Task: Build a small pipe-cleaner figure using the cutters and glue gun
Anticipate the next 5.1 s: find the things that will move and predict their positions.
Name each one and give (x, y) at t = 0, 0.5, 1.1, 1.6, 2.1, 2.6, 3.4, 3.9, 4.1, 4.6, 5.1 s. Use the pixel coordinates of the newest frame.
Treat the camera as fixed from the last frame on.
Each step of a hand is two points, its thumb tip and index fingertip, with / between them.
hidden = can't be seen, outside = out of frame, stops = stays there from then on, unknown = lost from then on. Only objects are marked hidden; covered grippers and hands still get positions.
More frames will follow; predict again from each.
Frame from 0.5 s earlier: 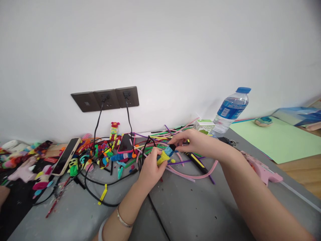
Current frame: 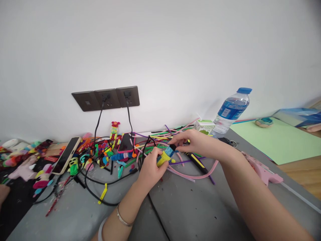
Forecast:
yellow, blue and black pipe-cleaner figure: (167, 154) (166, 154) (159, 150) (150, 147) (141, 144) (146, 146) (160, 150) (172, 166) (175, 168) (180, 174) (143, 142)
pink pipe cleaner: hidden hidden hidden hidden (178, 129) (192, 89) (172, 115) (179, 131) (176, 113) (172, 144) (182, 150)
left hand: (165, 161)/(162, 157) (165, 161)/(162, 157) (161, 156)/(160, 147) (155, 150)/(152, 146) (147, 147)/(140, 137) (152, 150)/(151, 143) (166, 158)/(167, 149) (171, 173)/(177, 165) (170, 175)/(178, 166) (175, 179)/(182, 171) (147, 144)/(147, 138)
right hand: (177, 149)/(168, 146) (177, 149)/(167, 146) (180, 138)/(173, 138) (173, 148)/(167, 151) (182, 128)/(178, 127) (205, 105)/(209, 108) (175, 142)/(182, 149) (181, 134)/(188, 140) (181, 124)/(183, 130) (171, 142)/(163, 142) (173, 146)/(166, 148)

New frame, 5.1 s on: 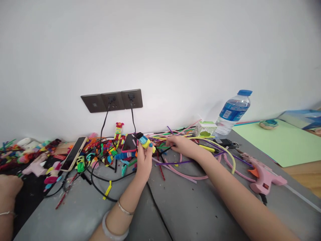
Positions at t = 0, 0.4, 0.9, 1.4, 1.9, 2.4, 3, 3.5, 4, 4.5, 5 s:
yellow, blue and black pipe-cleaner figure: (146, 142) (166, 151) (166, 153) (165, 156) (168, 154) (168, 153) (169, 154) (169, 153) (165, 156) (166, 156) (168, 155)
black pipe cleaner: (160, 153) (166, 148) (176, 139) (171, 151) (177, 146) (180, 148) (177, 147) (175, 143) (166, 149) (171, 145) (176, 148)
left hand: (150, 143)/(150, 138) (169, 157)/(168, 147) (167, 159)/(166, 146) (166, 155)/(168, 156) (166, 156)/(167, 160) (165, 155)/(169, 156) (170, 159)/(172, 159) (169, 157)/(169, 158) (159, 146)/(158, 147) (160, 147)/(163, 147) (166, 153)/(168, 156)
right hand: (175, 147)/(169, 148) (187, 140)/(188, 142) (188, 136)/(186, 139) (173, 153)/(174, 157) (179, 145)/(180, 148) (184, 146)/(185, 149) (178, 145)/(176, 147) (177, 142)/(175, 144) (174, 157)/(178, 156) (179, 143)/(179, 147) (181, 146)/(182, 150)

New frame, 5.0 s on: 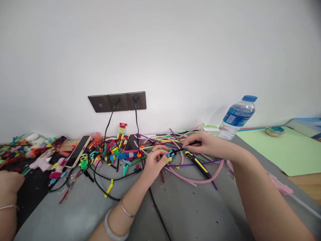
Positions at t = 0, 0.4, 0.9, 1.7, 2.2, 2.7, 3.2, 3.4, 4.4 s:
yellow, blue and black pipe-cleaner figure: (169, 157) (167, 160) (166, 159) (167, 160) (167, 160) (167, 158) (162, 160) (166, 158) (170, 156)
black pipe cleaner: (178, 150) (177, 152) (172, 151) (174, 153) (173, 154) (170, 148) (161, 152) (166, 144) (170, 151)
left hand: (168, 155)/(170, 157) (174, 163)/(172, 164) (172, 161)/(171, 161) (173, 163)/(172, 163) (174, 163)/(173, 163) (166, 151)/(165, 152) (157, 146)/(157, 147) (161, 148)/(162, 147) (168, 160)/(167, 161)
right hand: (183, 148)/(183, 153) (181, 148)/(180, 152) (175, 149)/(173, 152) (176, 150)/(174, 153) (176, 151)/(174, 155) (179, 146)/(180, 149) (166, 155)/(169, 157) (173, 148)/(175, 150) (174, 149)/(171, 152)

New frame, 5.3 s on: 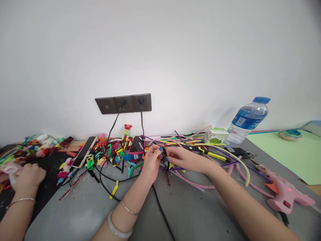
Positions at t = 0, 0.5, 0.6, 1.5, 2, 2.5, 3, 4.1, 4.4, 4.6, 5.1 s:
yellow, blue and black pipe-cleaner figure: (166, 161) (173, 160) (173, 161) (175, 161) (174, 162) (170, 161) (171, 161) (177, 163) (177, 165) (176, 164) (173, 162)
black pipe cleaner: (165, 153) (174, 150) (175, 150) (178, 156) (175, 153) (168, 153) (168, 151) (178, 159) (177, 160) (176, 158) (173, 154)
left hand: (163, 149)/(160, 152) (168, 151)/(167, 146) (169, 152)/(168, 147) (177, 161)/(175, 161) (174, 158)/(169, 160) (167, 150)/(164, 153) (166, 150)/(164, 152) (180, 164)/(175, 164) (181, 165)/(175, 167) (179, 163)/(173, 166) (173, 154)/(169, 159)
right hand: (167, 158)/(174, 160) (181, 151)/(182, 155) (181, 151)/(180, 153) (182, 151)/(177, 156) (181, 150)/(177, 153) (173, 155)/(174, 157) (172, 155)/(174, 155) (180, 154)/(180, 159) (178, 154)/(178, 159) (177, 153)/(177, 158) (179, 155)/(180, 157)

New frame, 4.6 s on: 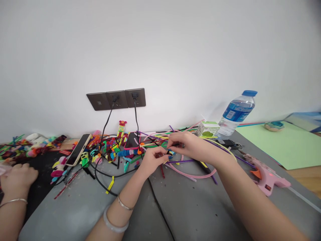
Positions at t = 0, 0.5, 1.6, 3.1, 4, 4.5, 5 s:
black pipe cleaner: (169, 151) (167, 147) (163, 144) (165, 146) (166, 142) (166, 142) (167, 145)
left hand: (172, 156)/(167, 159) (166, 147)/(163, 153) (164, 145)/(163, 149) (165, 148)/(161, 153) (166, 147)/(165, 146) (166, 151)/(164, 150) (163, 150)/(163, 148)
right hand: (170, 147)/(170, 152) (172, 148)/(173, 150) (165, 147)/(167, 146) (167, 148)/(169, 149) (166, 146)/(171, 145) (164, 145)/(171, 145) (169, 150)/(173, 147)

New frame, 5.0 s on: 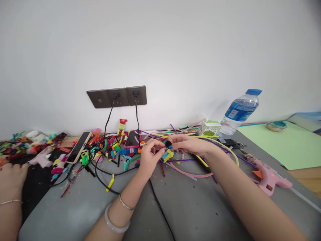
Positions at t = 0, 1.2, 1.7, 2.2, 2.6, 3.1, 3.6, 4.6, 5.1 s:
black pipe cleaner: (168, 143) (167, 143) (169, 146) (170, 145) (168, 142) (169, 150) (168, 147) (163, 146) (159, 144)
left hand: (164, 148)/(164, 147) (163, 147)/(164, 146) (165, 149)/(165, 149) (153, 140)/(151, 146) (167, 146)/(167, 143) (170, 150)/(168, 149) (170, 150)/(166, 150) (165, 145)/(163, 146) (159, 142)/(157, 144)
right hand: (170, 149)/(174, 146) (169, 149)/(173, 147) (172, 151)/(176, 149) (173, 149)/(178, 146) (170, 147)/(175, 147) (173, 153)/(177, 153) (173, 149)/(174, 147) (165, 146)/(166, 146) (159, 145)/(162, 145)

